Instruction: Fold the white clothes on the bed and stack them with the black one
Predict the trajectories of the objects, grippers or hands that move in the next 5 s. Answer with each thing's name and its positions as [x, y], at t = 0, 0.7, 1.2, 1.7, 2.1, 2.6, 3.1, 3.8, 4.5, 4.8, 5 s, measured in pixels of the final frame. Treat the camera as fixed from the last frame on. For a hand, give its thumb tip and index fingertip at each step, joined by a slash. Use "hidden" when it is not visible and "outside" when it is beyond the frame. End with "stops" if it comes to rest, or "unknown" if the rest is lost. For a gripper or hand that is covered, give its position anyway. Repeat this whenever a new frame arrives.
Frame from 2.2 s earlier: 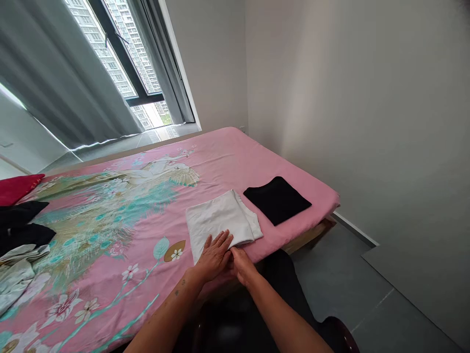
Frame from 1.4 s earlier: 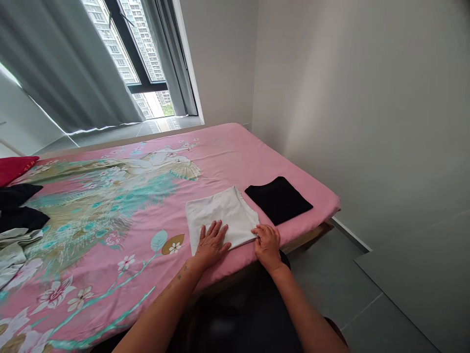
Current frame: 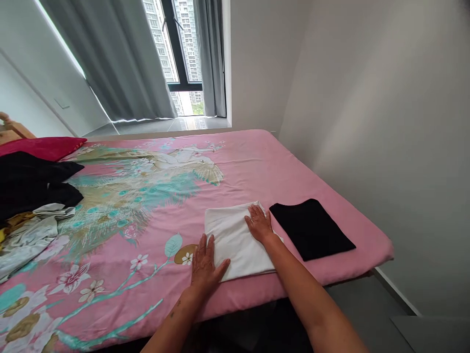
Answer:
white folded T-shirt: [239, 242] [239, 242] [231, 246] [186, 193] [196, 235] [199, 272] [199, 272] [199, 272] [199, 272] [206, 269] [204, 270]
left hand: [224, 258]/[212, 237] [213, 285]/[209, 263] [214, 276]/[217, 264] [151, 219]/[159, 212] [164, 278]/[175, 266] [144, 327]/[157, 305] [160, 293]/[158, 305] [162, 268]/[161, 277] [157, 287]/[168, 279] [154, 289]/[163, 281] [151, 285]/[159, 269]
right hand: [247, 215]/[250, 207] [214, 219]/[211, 210] [216, 220]/[213, 218] [224, 182]/[224, 179] [238, 249]/[229, 244] [251, 284]/[244, 277] [166, 267]/[163, 266] [198, 255]/[198, 246] [162, 267]/[170, 253] [166, 264]/[168, 253] [168, 262]/[171, 251]

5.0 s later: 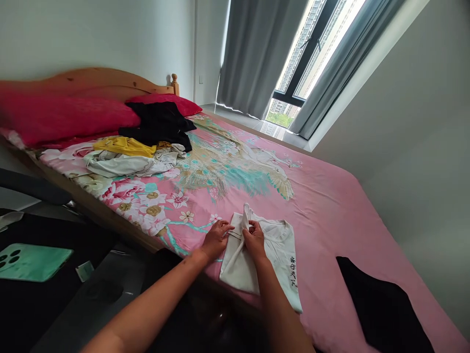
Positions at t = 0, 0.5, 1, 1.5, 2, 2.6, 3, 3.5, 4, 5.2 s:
left hand: [226, 236]/[235, 229] [233, 231]/[239, 231] [242, 232]/[243, 230] [235, 231]/[237, 228] [233, 228]/[238, 227] [241, 242]/[245, 234] [243, 246]/[249, 232] [233, 238]/[237, 241] [236, 229]/[237, 225] [237, 215]/[235, 217]
right hand: [245, 229]/[247, 223] [250, 230]/[254, 223] [252, 230]/[257, 224] [252, 231]/[256, 225] [251, 230]/[257, 226] [252, 230]/[258, 225] [250, 229]/[255, 222] [249, 234]/[248, 230] [289, 260]/[287, 253] [274, 246]/[278, 236]

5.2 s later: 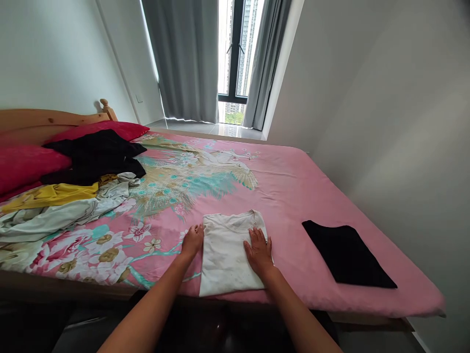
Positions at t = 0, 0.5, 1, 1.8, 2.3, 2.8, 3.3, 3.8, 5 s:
left hand: [204, 227]/[205, 229] [209, 213]/[205, 223] [208, 215]/[207, 222] [221, 235]/[222, 224] [224, 234]/[212, 220] [231, 245]/[221, 228] [210, 284]/[204, 265] [208, 289]/[205, 293] [216, 299]/[210, 281]
right hand: [246, 241]/[249, 230] [247, 242]/[250, 230] [247, 242]/[250, 231] [250, 239]/[253, 228] [246, 225]/[256, 214] [245, 235]/[255, 223] [274, 274]/[280, 261] [276, 271]/[280, 282] [275, 273]/[278, 282]

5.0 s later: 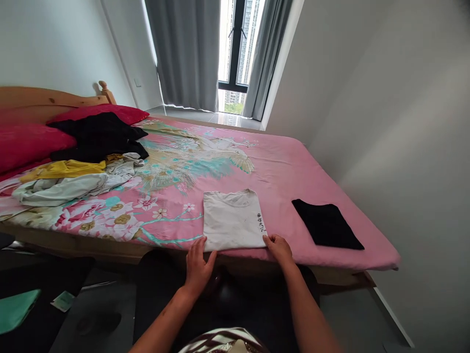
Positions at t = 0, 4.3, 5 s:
white folded T-shirt: [234, 221] hidden [301, 223]
black folded garment: [327, 225] [327, 225] [353, 221]
left hand: [215, 251]/[210, 239] [237, 223]/[233, 211] [246, 218]/[242, 209]

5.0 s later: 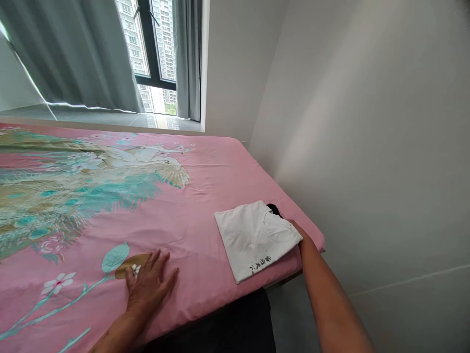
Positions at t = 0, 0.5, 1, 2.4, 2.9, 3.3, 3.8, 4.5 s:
black folded garment: [287, 212] [302, 216] [305, 178] [251, 234] [247, 241] [244, 243] stops

